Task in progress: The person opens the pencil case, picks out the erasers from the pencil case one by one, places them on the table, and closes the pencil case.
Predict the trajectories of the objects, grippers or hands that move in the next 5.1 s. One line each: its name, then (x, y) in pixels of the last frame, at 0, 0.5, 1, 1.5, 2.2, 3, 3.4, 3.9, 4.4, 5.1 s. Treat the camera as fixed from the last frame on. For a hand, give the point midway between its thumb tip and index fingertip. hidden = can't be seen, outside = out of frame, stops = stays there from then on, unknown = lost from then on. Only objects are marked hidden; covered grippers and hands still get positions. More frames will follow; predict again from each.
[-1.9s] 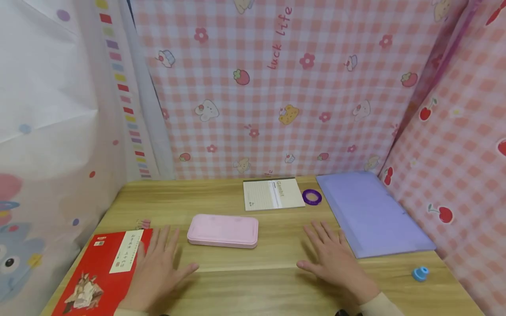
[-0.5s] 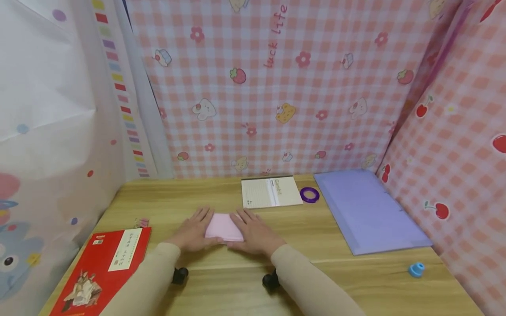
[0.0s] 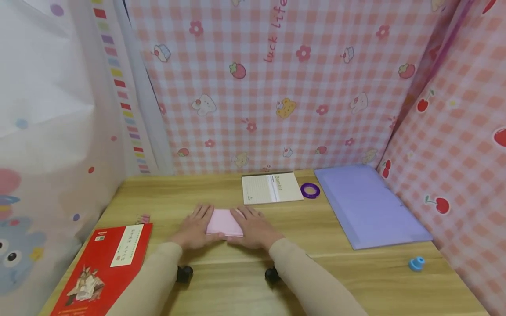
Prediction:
pink pencil case: (222, 223) (228, 229) (234, 235) (247, 237) stops
left hand: (219, 216) (222, 222) (228, 228) (239, 230) stops
right hand: (229, 220) (231, 226) (239, 232) (251, 234) (254, 236) (250, 238) (251, 239) (251, 239) (251, 237) (262, 234)

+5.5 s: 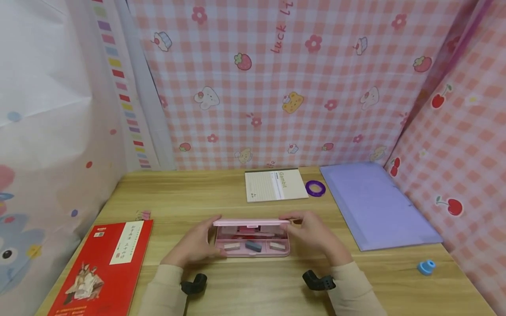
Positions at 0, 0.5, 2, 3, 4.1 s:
pink pencil case: (252, 238) (252, 231) (246, 229) stops
long white eraser: hidden (269, 228) (269, 228) (265, 226) (296, 217)
left hand: (225, 230) (224, 227) (218, 231) (217, 231) (219, 243)
right hand: (277, 219) (286, 204) (275, 211) (265, 225) (293, 218)

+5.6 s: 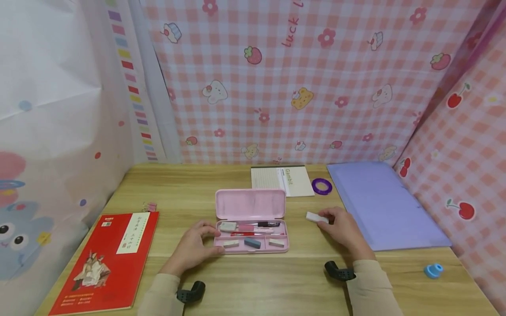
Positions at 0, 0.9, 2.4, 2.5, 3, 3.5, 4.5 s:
wide off-white eraser: (229, 226) (229, 226) (228, 226) (230, 227) (267, 227) (306, 223) (309, 228)
right hand: (315, 216) (272, 215) (230, 225) (232, 225) (265, 227) (301, 221) (307, 225)

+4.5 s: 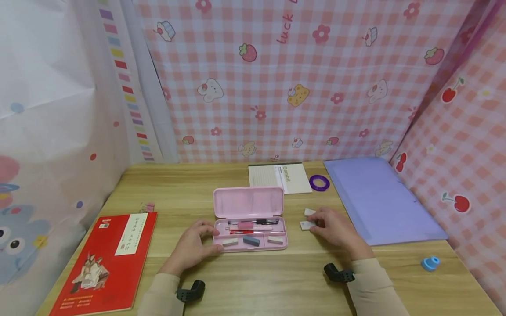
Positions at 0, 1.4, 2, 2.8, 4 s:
pink eraser: (245, 226) (245, 226) (245, 226) (246, 224) (281, 226)
right hand: (305, 222) (302, 218) (263, 221) (245, 223) (275, 223)

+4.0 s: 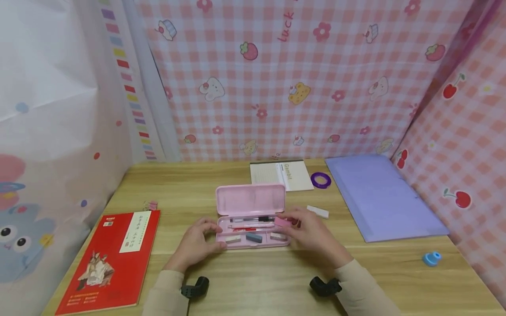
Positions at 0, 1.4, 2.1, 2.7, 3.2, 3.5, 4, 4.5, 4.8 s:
pink eraser: (283, 223) (308, 233) stops
small white eraser: (278, 236) (278, 236) (278, 236) (278, 236) (276, 236) (275, 236) (280, 230) (329, 229) (328, 231)
right hand: (277, 221) (302, 231) (297, 228) (280, 232) (271, 232) (269, 232) (275, 226) (321, 225) (320, 227)

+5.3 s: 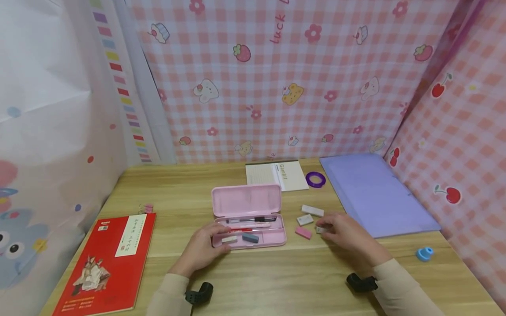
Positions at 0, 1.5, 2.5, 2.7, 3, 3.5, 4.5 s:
blue-grey eraser: (250, 238) (250, 238) (250, 238) (249, 237) (247, 236) (280, 232) (317, 245)
right hand: (314, 227) (310, 225) (265, 230) (249, 233) (245, 232) (276, 227) (311, 239)

